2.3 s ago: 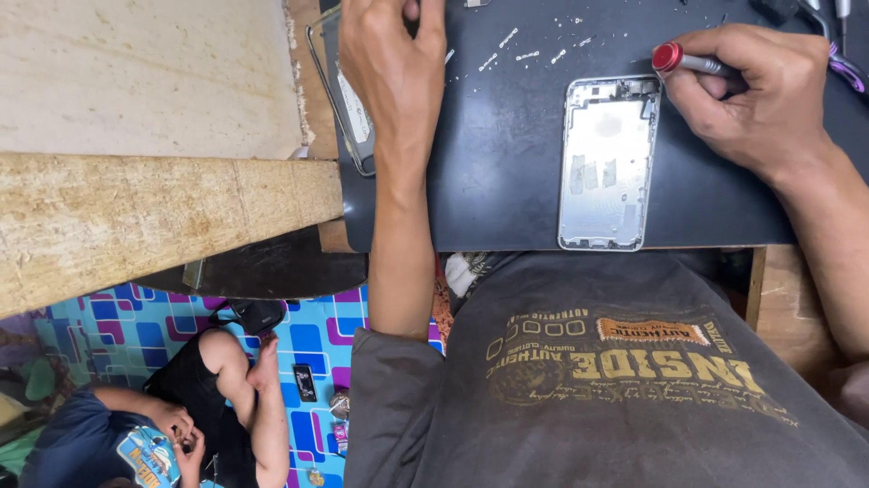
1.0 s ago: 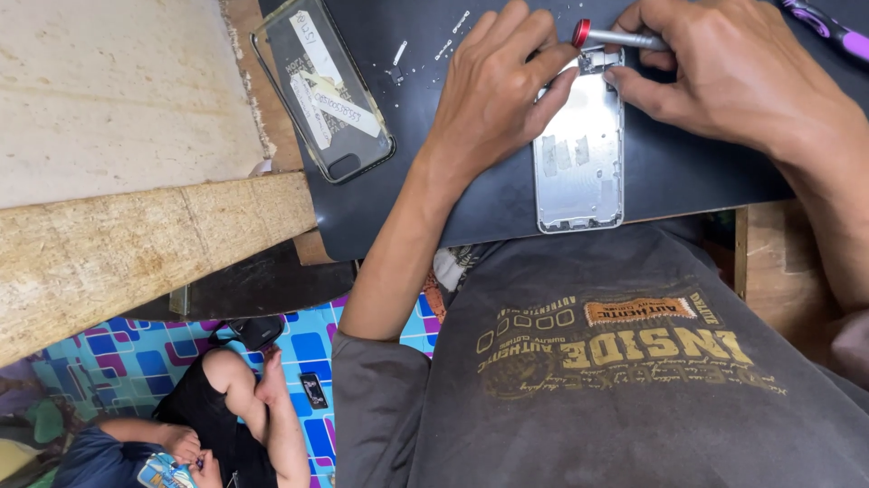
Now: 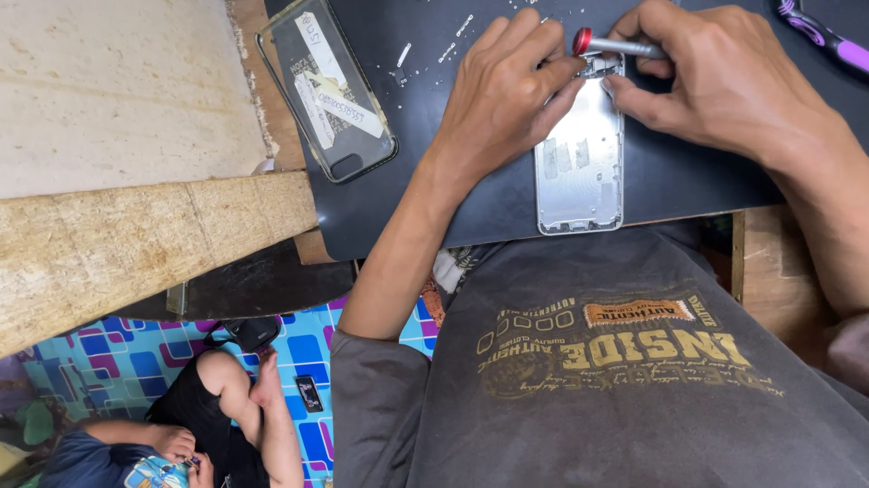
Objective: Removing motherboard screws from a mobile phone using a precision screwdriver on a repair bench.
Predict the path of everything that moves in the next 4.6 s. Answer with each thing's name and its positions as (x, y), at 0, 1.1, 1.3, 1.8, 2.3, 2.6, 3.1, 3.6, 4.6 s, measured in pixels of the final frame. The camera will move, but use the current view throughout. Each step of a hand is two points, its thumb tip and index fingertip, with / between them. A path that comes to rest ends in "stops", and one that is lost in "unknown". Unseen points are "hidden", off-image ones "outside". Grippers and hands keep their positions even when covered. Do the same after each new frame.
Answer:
silver phone housing: (580, 146) (583, 144) (583, 144) (583, 144) (583, 144) (583, 144) (583, 144) (601, 143) (614, 138)
red-capped precision screwdriver: (626, 46) (683, 14) (685, 14) (634, 55) (631, 62) (635, 57) (696, 35) (744, 17) (666, 126)
dual camera module: (599, 65) hidden hidden hidden hidden (391, 0) stops
left hand: (582, 71)/(569, 63) (402, 13)/(384, 38) (377, 9)/(361, 53) (374, 7)/(360, 62) (374, 10)/(361, 57) outside/(378, 6) (569, 164)/(535, 108) (614, 238)/(576, 179) (563, 108)/(551, 73)
right hand: (624, 91)/(619, 41) (631, 16)/(636, 10) (640, 12)/(636, 21) (634, 55)/(607, 58) (598, 77)/(612, 64) (606, 64)/(618, 62) outside (799, 26)/(788, 42) (643, 109)/(656, 106)

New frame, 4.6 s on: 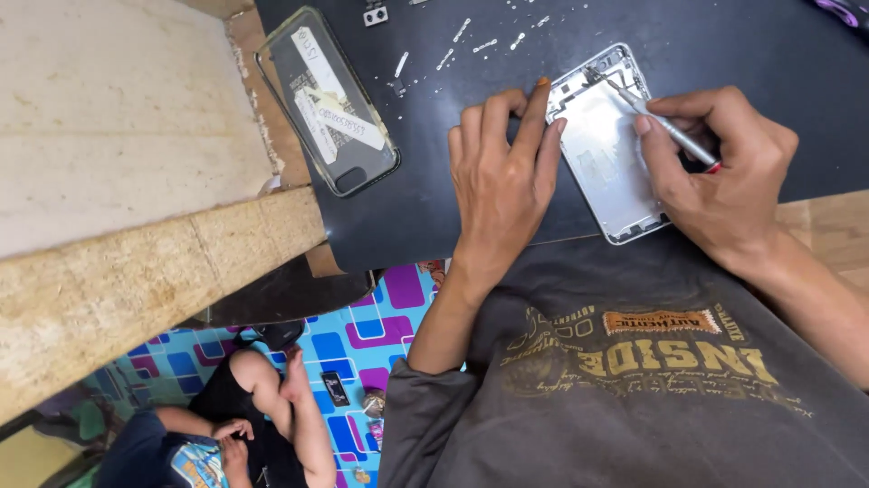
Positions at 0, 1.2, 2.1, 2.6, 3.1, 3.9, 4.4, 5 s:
small black flex connector: (593, 76) (593, 76) (593, 76) (593, 76) (562, 93) hidden hidden hidden
left hand: (561, 120)/(547, 85) (560, 123)/(549, 85) (561, 125)/(550, 87) (568, 120)/(552, 75) (553, 105)/(557, 106) (357, 81)/(356, 90) (369, 42)/(377, 46) (367, 40)/(376, 47)
right hand: (647, 114)/(660, 111) (645, 110)/(653, 111) (637, 117)/(660, 101) (644, 120)/(678, 107) (636, 133)/(677, 117) (641, 120)/(682, 103) stops

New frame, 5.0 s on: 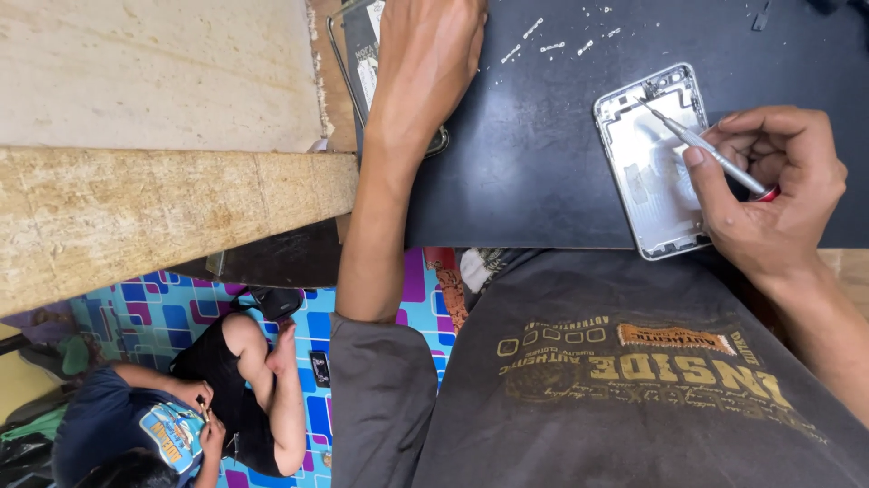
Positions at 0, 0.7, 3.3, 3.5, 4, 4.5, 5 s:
silver phone housing: (660, 161) (660, 161) (658, 169) (659, 168) (641, 161) stops
red-capped precision screwdriver: (711, 153) (711, 151) hidden (768, 150) (785, 139) (795, 119) (756, 97)
left hand: (443, 19)/(454, 25) (457, 25)/(448, 33) (615, 152)/(590, 128) (627, 179)/(592, 138) (610, 169)/(594, 121) (624, 137)/(609, 84) (611, 152)/(588, 117)
right hand: (694, 139)/(740, 125) (694, 140)/(739, 126) (788, 84)/(798, 90) (725, 155)/(743, 155) (731, 143)/(735, 138) (746, 120)/(742, 117) (758, 101)/(753, 88)

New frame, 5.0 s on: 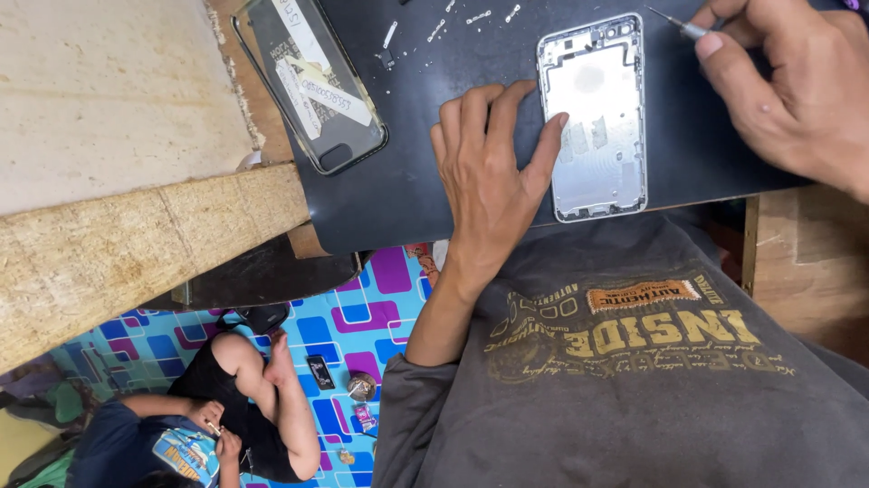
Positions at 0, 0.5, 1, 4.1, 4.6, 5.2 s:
silver phone housing: (593, 118) (599, 115) (602, 114) (550, 105) (544, 107) (558, 116)
red-capped precision screwdriver: (706, 35) (719, 47) (713, 51) hidden hidden (702, 6)
left hand: (562, 118)/(532, 83) (568, 115)/(542, 87) (571, 116)/(543, 89) (544, 158)/(517, 67) (538, 142)/(512, 71) (532, 116)/(532, 104)
right hand: (708, 39)/(701, 26) (726, 31)/(718, 31) (720, 38)/(711, 36) unknown

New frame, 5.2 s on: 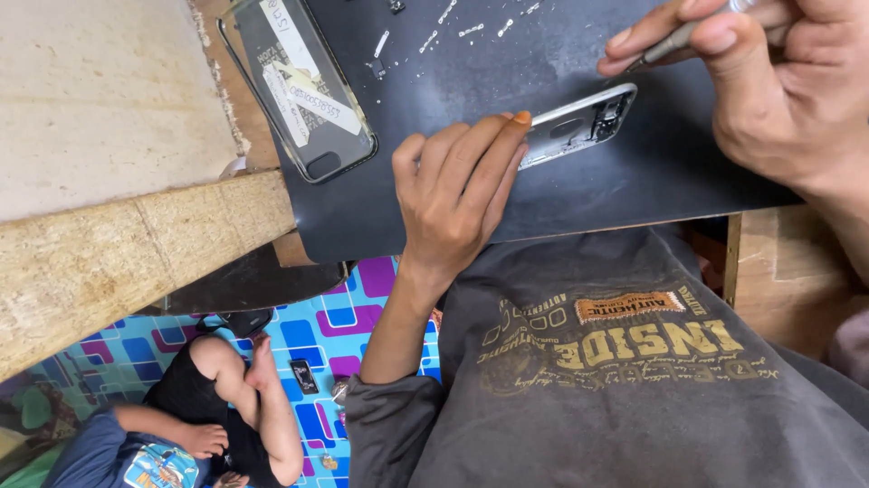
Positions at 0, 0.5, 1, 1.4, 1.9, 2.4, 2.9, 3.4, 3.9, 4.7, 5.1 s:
silver phone housing: (543, 136) (540, 134) (541, 137) (543, 136) (541, 138) (541, 139) (541, 138) (542, 136) (536, 119) stops
red-capped precision screwdriver: (683, 35) (659, 37) (660, 42) (658, 44) (655, 45) (654, 46) (657, 45) (660, 43) (645, 120) (616, 170) (684, 118)
left hand: (518, 135)/(518, 123) (515, 134)/(515, 113) (514, 134)/(517, 120) (514, 134)/(518, 118) (514, 134)/(518, 120) (512, 137)/(519, 121) (513, 137)/(519, 120) (514, 133)/(518, 117) (520, 123)/(507, 84) stops
right hand: (696, 8)/(651, 37) outside/(636, 51) (678, 5)/(635, 51) outside/(633, 59) outside/(641, 55) (674, 1)/(638, 60) outside/(642, 48) outside/(642, 49) (645, 133)/(631, 121) (623, 164)/(608, 153) unknown

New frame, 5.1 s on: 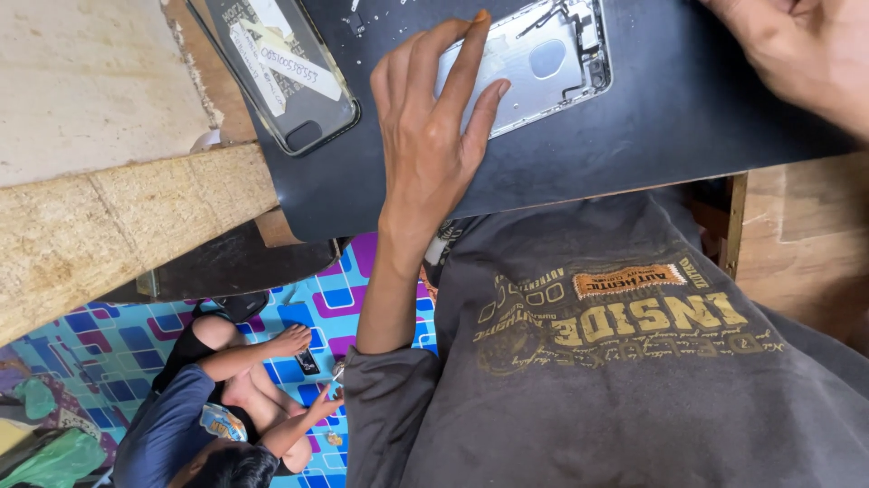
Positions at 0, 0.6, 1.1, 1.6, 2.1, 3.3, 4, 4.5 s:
silver phone housing: (523, 70) (525, 60) (519, 81) (510, 93) (525, 96) (561, 122) (584, 111) (605, 65)
red-capped precision screwdriver: (686, 64) outside outside outside outside (675, 53) (633, 53) outside
left hand: (505, 76)/(488, 25) (503, 74)/(490, 16) (536, 132)/(482, 45) (532, 138)/(474, 63) (572, 136)/(475, 67) (538, 68)/(536, 62) (535, 76)/(524, 66) (529, 93)/(523, 73)

